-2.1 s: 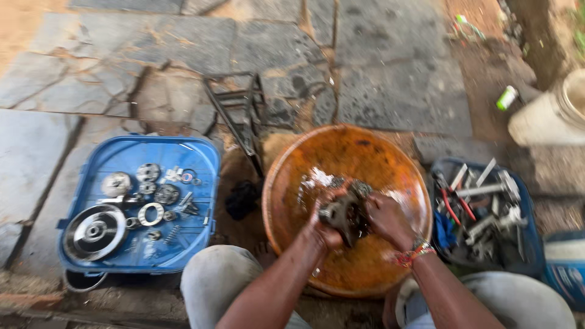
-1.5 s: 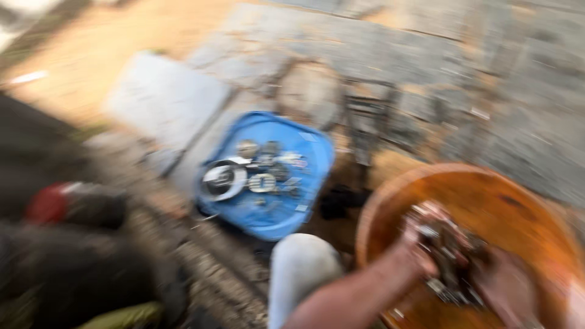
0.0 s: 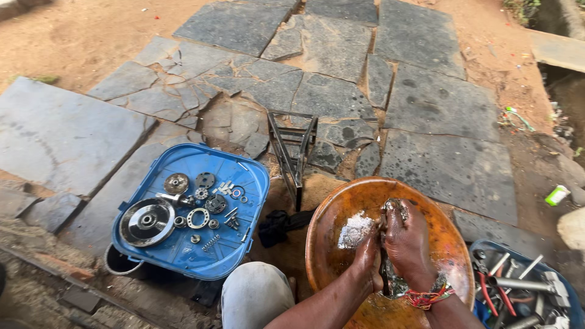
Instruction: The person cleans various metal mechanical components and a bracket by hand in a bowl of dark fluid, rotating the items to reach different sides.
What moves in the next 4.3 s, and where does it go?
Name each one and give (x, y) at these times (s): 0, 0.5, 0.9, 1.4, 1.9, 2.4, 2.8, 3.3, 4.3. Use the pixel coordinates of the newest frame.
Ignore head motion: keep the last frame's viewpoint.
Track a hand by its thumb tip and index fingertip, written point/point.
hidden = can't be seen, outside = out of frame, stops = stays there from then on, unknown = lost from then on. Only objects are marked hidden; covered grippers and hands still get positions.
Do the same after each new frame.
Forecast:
dark metal bracket with round hole: (388, 251) (395, 247) (391, 248) (397, 240) (397, 244) (399, 240) (405, 242) (407, 243) (381, 234)
brown oily rag: (395, 210) hidden hidden hidden hidden hidden hidden hidden (395, 245)
left hand: (377, 222)/(400, 229) (379, 225)/(397, 238) (379, 228)/(381, 229) (388, 222)/(390, 228) (386, 226)/(390, 238) (374, 229)/(375, 232) (373, 228)/(375, 233) (376, 231)/(371, 233) (380, 216)/(385, 229)
right hand: (390, 208)/(388, 203) (391, 231)/(398, 223) (392, 225)/(400, 222) (405, 219)/(398, 220) (405, 222)/(397, 228) (403, 240)/(397, 238) (410, 241)/(404, 240) (411, 241)/(405, 241) (403, 242)/(396, 233)

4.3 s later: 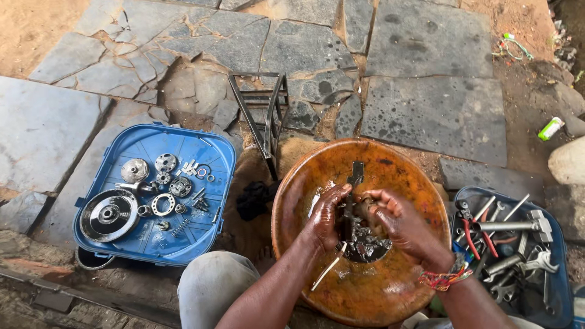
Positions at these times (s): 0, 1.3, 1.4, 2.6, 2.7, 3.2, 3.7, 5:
dark metal bracket with round hole: (350, 203) (327, 195) (326, 196) (345, 199) (342, 200) (339, 203) (340, 204) (343, 209)
brown oily rag: (366, 212) (391, 219) stops
small dark scouring pad: hidden (358, 240) (358, 242) (350, 204) (347, 205) (347, 212) (349, 213) (350, 216)
left hand: (346, 184)/(356, 195) (323, 175)/(332, 176) (324, 178)/(331, 178) (332, 175)/(357, 185) (329, 177)/(357, 189) (329, 183)/(352, 187) (322, 183)/(349, 192) (319, 180)/(357, 196)
right hand: (371, 210)/(366, 199) (361, 247)/(367, 243) (364, 251)/(367, 244) (355, 205)/(352, 201) (355, 206)/(352, 203) (350, 208)/(348, 203) (350, 212)/(348, 207) (351, 219)/(349, 213)

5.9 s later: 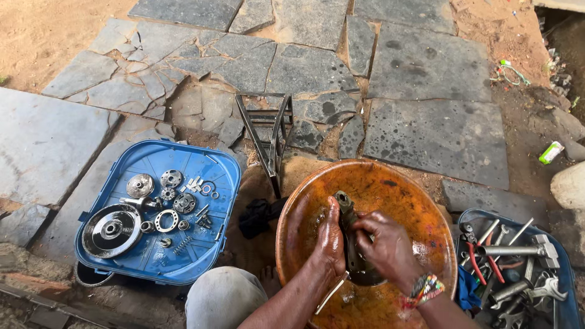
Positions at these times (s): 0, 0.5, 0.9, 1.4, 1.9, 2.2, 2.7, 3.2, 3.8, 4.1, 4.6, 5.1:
dark metal bracket with round hole: (347, 228) (348, 225) (354, 239) (354, 240) (355, 242) (353, 237) (357, 234) (346, 227) (351, 239) (349, 226) (348, 231) (344, 224)
small dark scouring pad: (356, 230) (349, 239) (358, 229) (359, 229) (366, 226) (361, 232) (366, 217) (352, 235) (360, 220) (358, 208) (358, 214) (356, 214)
left hand: (326, 198)/(361, 215) (329, 198)/(361, 215) (334, 203)/(364, 221) (335, 202)/(368, 223) (338, 201)/(368, 221) (336, 195)/(373, 217) (336, 198)/(366, 210) (329, 202)/(355, 204) (333, 217)/(338, 207) (331, 212)/(334, 199) (331, 222)/(327, 202) (316, 218)/(341, 218)
right hand: (357, 232)/(353, 227) (355, 242)/(347, 237) (367, 235)/(360, 237) (373, 241)/(356, 233) (369, 234)/(364, 229) (364, 233)/(361, 228) (367, 223)/(365, 220) (361, 228)/(355, 222) (363, 223)/(359, 224) (357, 225)/(359, 223) (360, 227)/(355, 220) (356, 213)/(354, 215)

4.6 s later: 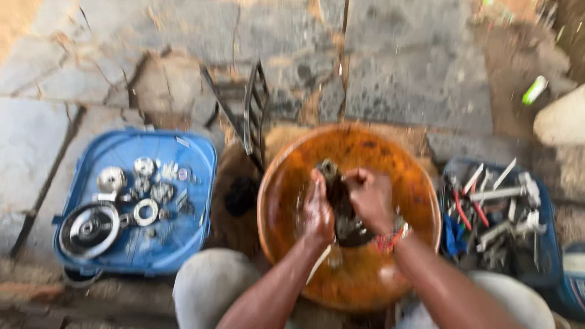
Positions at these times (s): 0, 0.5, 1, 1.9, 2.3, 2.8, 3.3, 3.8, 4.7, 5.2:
small dark scouring pad: (344, 181) (341, 181) (345, 193) (336, 215) (352, 203) (351, 184) (337, 203) (345, 196) (338, 213) (340, 209)
left hand: (318, 193)/(312, 173) (304, 190)/(329, 187) (312, 192)/(315, 175) (305, 183)/(331, 178) (307, 163)/(346, 170) (310, 168)/(341, 175) (306, 174)/(341, 183) (311, 171)/(350, 184) (316, 174)/(354, 190) (317, 173)/(355, 189)
right hand: (347, 194)/(341, 188) (341, 180)/(340, 183) (342, 197)/(340, 193) (341, 205)/(342, 206) (352, 213)/(350, 209) (363, 188)/(352, 181) (337, 207)/(335, 202) (355, 202)/(343, 196) (352, 204)/(345, 200) (351, 217)/(341, 210)

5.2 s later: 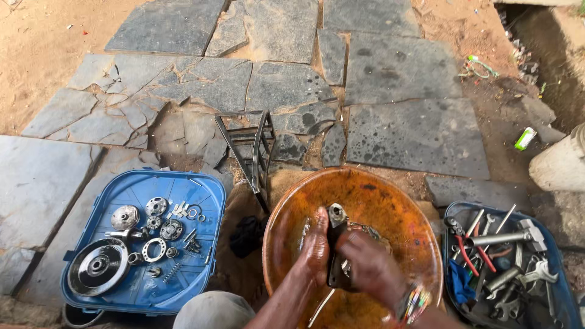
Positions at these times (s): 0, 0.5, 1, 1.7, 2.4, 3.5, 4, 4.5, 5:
dark metal bracket with round hole: (337, 245) (336, 244) (335, 238) (336, 232) (336, 228) stops
small dark scouring pad: (340, 243) (345, 241) (350, 239) (351, 231) (348, 239) (345, 228) (334, 257) (331, 248) (338, 232)
left hand: (318, 207)/(355, 224) (318, 211)/(348, 226) (305, 207)/(337, 220) (307, 199)/(341, 213) (319, 202)/(350, 218) (324, 203)/(356, 212) (326, 207)/(350, 212) (322, 206)/(351, 214) (323, 207)/(350, 218)
right hand: (351, 252)/(340, 245) (347, 250)/(330, 245) (353, 247)/(351, 243) (353, 240)/(348, 236) (355, 239)/(348, 241) (348, 232)/(349, 225) (338, 244)/(337, 245) stops

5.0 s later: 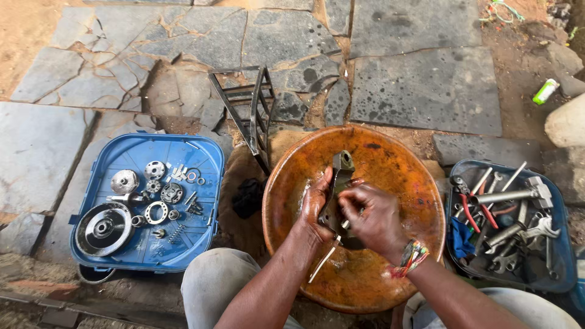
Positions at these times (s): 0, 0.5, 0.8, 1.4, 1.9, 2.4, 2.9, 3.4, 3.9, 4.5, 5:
dark metal bracket with round hole: (336, 192) (334, 188) (326, 187) (326, 186) (323, 187) (326, 185) (325, 185) (335, 193) (332, 197) (336, 200) (337, 190)
small dark scouring pad: (341, 198) (351, 208) (341, 216) (336, 223) (336, 217) (347, 199) (349, 197) (366, 182) (352, 184) (369, 188) (368, 196)
left hand: (325, 174)/(353, 185) (332, 173)/(338, 165) (333, 170)/(324, 159) (320, 174)/(314, 157) (315, 176)/(305, 159) (314, 199)/(302, 179) (302, 193)/(316, 177) (323, 173)/(326, 167) (319, 186)/(322, 182) (324, 187)/(319, 173) (345, 171)/(335, 163)
right hand: (338, 209)/(338, 210) (353, 213)/(353, 209) (349, 213)/(346, 213) (341, 218)/(340, 218) (341, 214)/(341, 212) (345, 212)/(341, 211) (345, 208)/(345, 207) (367, 181)/(368, 177) (350, 187)/(351, 184) (372, 184)/(373, 178) (379, 200)/(376, 196)

